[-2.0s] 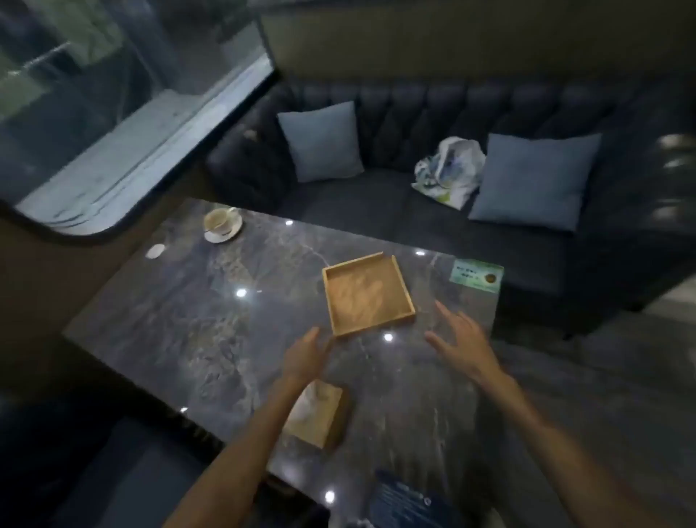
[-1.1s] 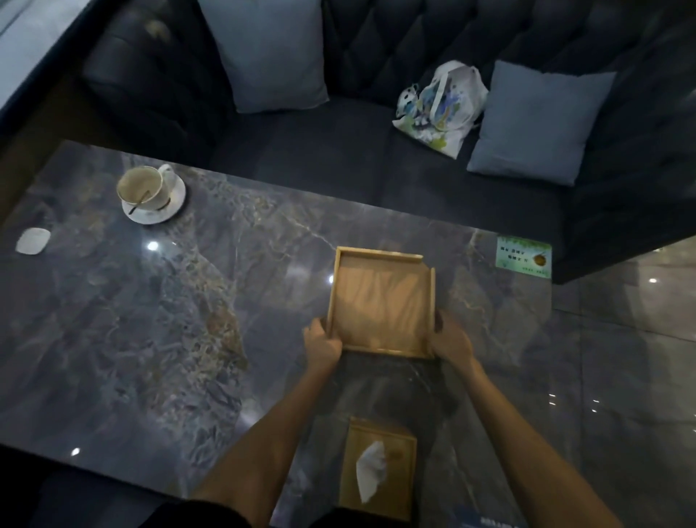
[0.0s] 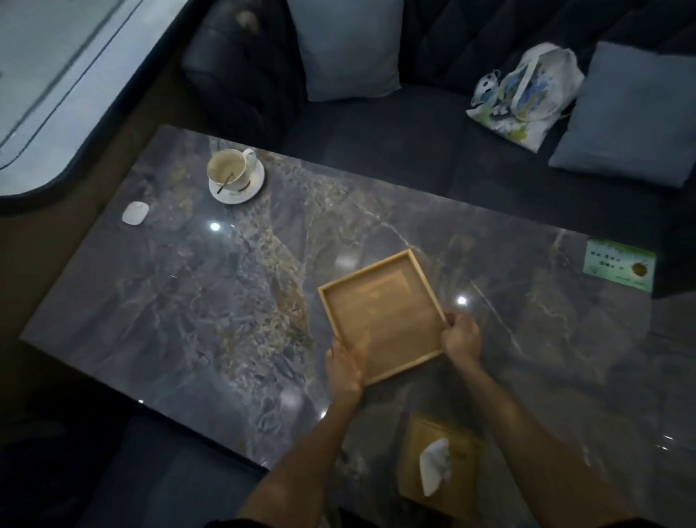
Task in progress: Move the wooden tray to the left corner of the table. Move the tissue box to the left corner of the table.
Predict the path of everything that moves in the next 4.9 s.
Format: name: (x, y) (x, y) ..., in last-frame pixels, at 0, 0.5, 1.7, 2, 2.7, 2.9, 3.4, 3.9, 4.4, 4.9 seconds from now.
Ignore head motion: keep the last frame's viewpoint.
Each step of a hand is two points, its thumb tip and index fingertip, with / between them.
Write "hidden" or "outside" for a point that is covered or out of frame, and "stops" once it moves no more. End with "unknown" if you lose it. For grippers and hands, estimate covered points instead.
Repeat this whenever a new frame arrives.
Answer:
square wooden tray: (385, 317) (265, 313) (101, 264) stops
wooden tissue box: (439, 467) (439, 467) (439, 467) (439, 467) (439, 467) (439, 467) (441, 466) (406, 476) (288, 409) (148, 366)
left hand: (360, 350)/(345, 343) (229, 352)/(228, 336) (99, 306)/(73, 307) (82, 298)/(70, 295) (238, 350)/(248, 337) (306, 414)/(315, 398) (421, 490)/(421, 496) (378, 486)/(378, 449) (266, 429)/(267, 409) (134, 397)/(141, 380)
right hand: (445, 330)/(443, 321) (318, 322)/(321, 317) (138, 226)/(137, 220) (134, 229)/(133, 223) (313, 378)/(316, 368) (401, 441)/(402, 426) (472, 473)/(475, 447) (416, 488)/(436, 467) (293, 417)/(303, 398) (150, 369)/(156, 345)

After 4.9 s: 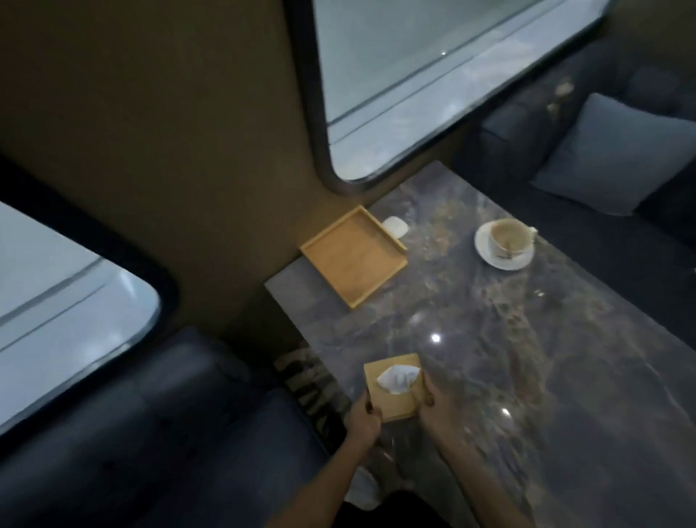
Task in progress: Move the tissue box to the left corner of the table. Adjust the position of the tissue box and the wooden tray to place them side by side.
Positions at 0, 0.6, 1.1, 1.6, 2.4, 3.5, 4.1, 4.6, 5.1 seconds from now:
wooden tissue box: (396, 386) (303, 302) (290, 269) (289, 266) (289, 265) (289, 268) (296, 281) stops
left hand: (376, 409)/(372, 390) (302, 328)/(294, 314) (295, 295)/(296, 288) (281, 280)/(269, 278) (289, 281)/(278, 263) (289, 300)/(290, 283) (375, 388)/(352, 339) (378, 439)/(354, 388) (329, 401)/(320, 377)
right hand: (418, 398)/(419, 375) (331, 311)/(333, 299) (308, 281)/(310, 272) (383, 302)/(386, 304) (354, 289)/(361, 284) (332, 284)/(339, 267) (445, 374)/(457, 304) (467, 435)/(479, 358) (404, 393)/(412, 331)

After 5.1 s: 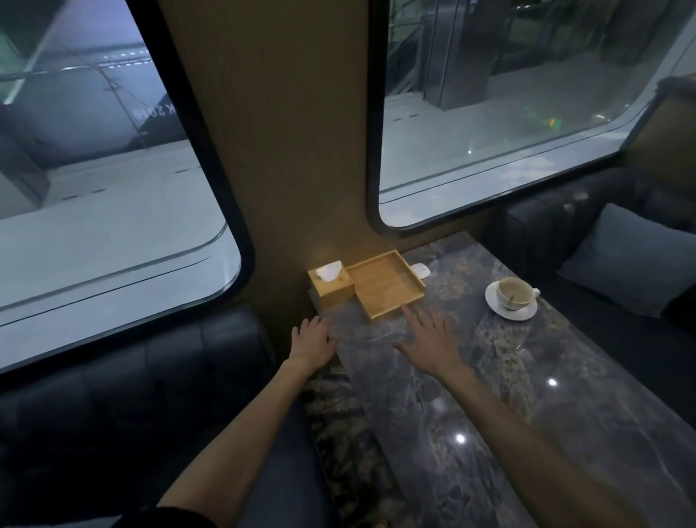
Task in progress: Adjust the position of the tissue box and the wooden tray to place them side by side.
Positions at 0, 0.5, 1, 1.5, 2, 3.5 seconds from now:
left hand: (339, 333)/(336, 323) (337, 323)/(335, 322) (332, 282)/(323, 283) (333, 293)/(328, 284) (329, 290)/(320, 281) (327, 306)/(329, 282)
right hand: (392, 338)/(406, 304) (404, 310)/(412, 314) (418, 282)/(411, 297) (419, 276)/(413, 288) (415, 271)/(410, 271) (379, 300)/(398, 290)

